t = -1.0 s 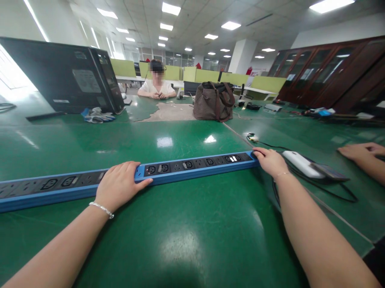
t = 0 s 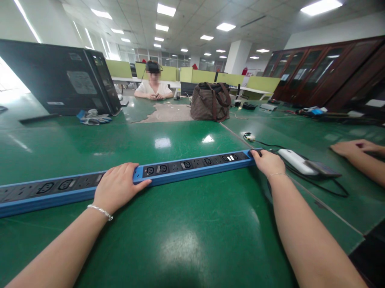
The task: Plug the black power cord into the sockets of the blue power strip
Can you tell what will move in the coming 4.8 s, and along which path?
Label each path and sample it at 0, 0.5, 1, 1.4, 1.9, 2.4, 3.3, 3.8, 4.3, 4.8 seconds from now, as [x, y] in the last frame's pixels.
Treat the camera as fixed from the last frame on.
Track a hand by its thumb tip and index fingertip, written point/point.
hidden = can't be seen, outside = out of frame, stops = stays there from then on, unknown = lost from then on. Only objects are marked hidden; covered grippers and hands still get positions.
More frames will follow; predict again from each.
black power cord with plug: [257, 152] [269, 147] [267, 147] [249, 150] [246, 151] [245, 152] [244, 153] [244, 153] [247, 152] [248, 153]
right hand: [252, 151]/[257, 156] [275, 144]/[265, 154] [270, 146]/[271, 144] [253, 149]/[249, 147] [248, 151]/[246, 149] [245, 153]/[243, 151] [245, 153]/[243, 152] [245, 153]/[245, 152] [245, 153]/[250, 154] [246, 153]/[249, 154]

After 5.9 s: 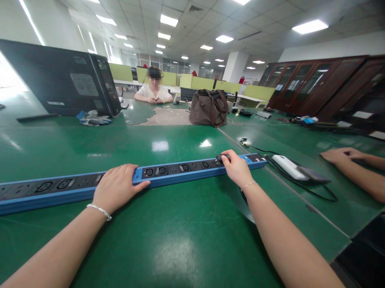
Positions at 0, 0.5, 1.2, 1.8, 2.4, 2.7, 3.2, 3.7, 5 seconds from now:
black power cord with plug: [221, 158] [217, 160] [215, 161] [215, 160] [215, 160] [216, 160] [240, 145] [204, 158] [174, 165]
right hand: [223, 157]/[221, 156] [219, 158]/[219, 158] [216, 161]/[216, 159] [216, 161]/[216, 159] [216, 160]/[215, 159] [216, 161]/[216, 159] [239, 146]/[238, 144] [206, 157]/[204, 156] [175, 164]/[177, 163]

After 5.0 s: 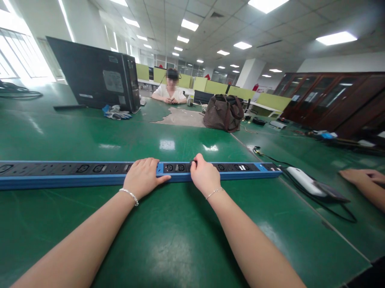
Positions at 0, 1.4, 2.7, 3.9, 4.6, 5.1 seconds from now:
black power cord with plug: [192, 164] [191, 164] [194, 164] [194, 164] [194, 163] [219, 153]
left hand: [169, 176]/[159, 162] [169, 177]/[159, 163] [162, 178]/[151, 163] stops
right hand: [194, 163]/[195, 163] [192, 164]/[192, 163] [193, 166]/[192, 164] [192, 166]/[191, 164] [195, 162]/[195, 161] [219, 153]/[219, 151]

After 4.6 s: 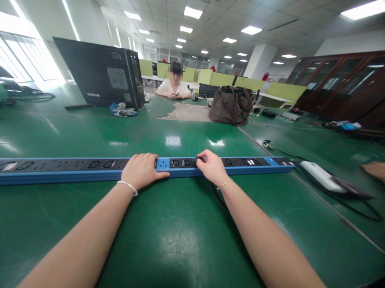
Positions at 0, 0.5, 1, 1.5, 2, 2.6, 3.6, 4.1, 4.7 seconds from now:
black power cord with plug: [200, 158] [227, 147] [243, 152] [240, 158] [239, 159] [238, 159] [240, 160] [242, 159] [275, 156]
right hand: [201, 157]/[201, 156] [227, 148]/[227, 146] [242, 153]/[240, 150] [242, 158]/[240, 156] [240, 160]/[237, 158] [239, 159]/[237, 159] [238, 158]/[243, 165] [244, 155]/[246, 164] [277, 154]/[276, 157]

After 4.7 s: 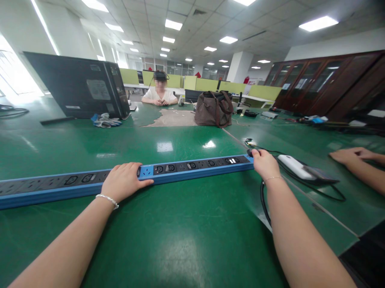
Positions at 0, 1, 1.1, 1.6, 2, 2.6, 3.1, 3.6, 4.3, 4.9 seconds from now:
black power cord with plug: [253, 153] [247, 156] [246, 155] [247, 157] [247, 158] [247, 157] [249, 156] [249, 156] [261, 151] [261, 156]
right hand: [253, 151]/[254, 154] [245, 154]/[248, 155] [244, 155]/[248, 155] [243, 157]/[247, 157] [245, 156]/[249, 157] [246, 156]/[251, 158] [247, 156]/[252, 158] [247, 156]/[252, 158] [260, 151]/[256, 156] [265, 154]/[266, 154]

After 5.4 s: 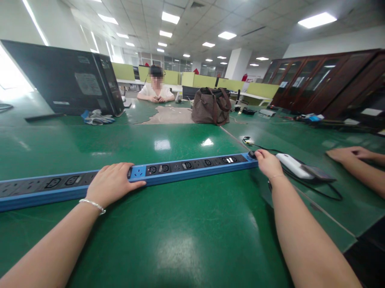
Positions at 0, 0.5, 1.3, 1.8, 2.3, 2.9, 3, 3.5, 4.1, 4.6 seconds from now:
black power cord with plug: [253, 154] [251, 155] [252, 156] [251, 155] [252, 155] [260, 153] [259, 152] [252, 151] [244, 154] [243, 154]
right hand: [256, 153]/[255, 153] [253, 154]/[253, 153] [251, 155]/[250, 153] [253, 155]/[253, 153] [249, 155]/[256, 157] [263, 150]/[260, 155] [263, 150]/[260, 154] [255, 151]/[253, 158] [247, 154]/[245, 153] [245, 154]/[246, 153]

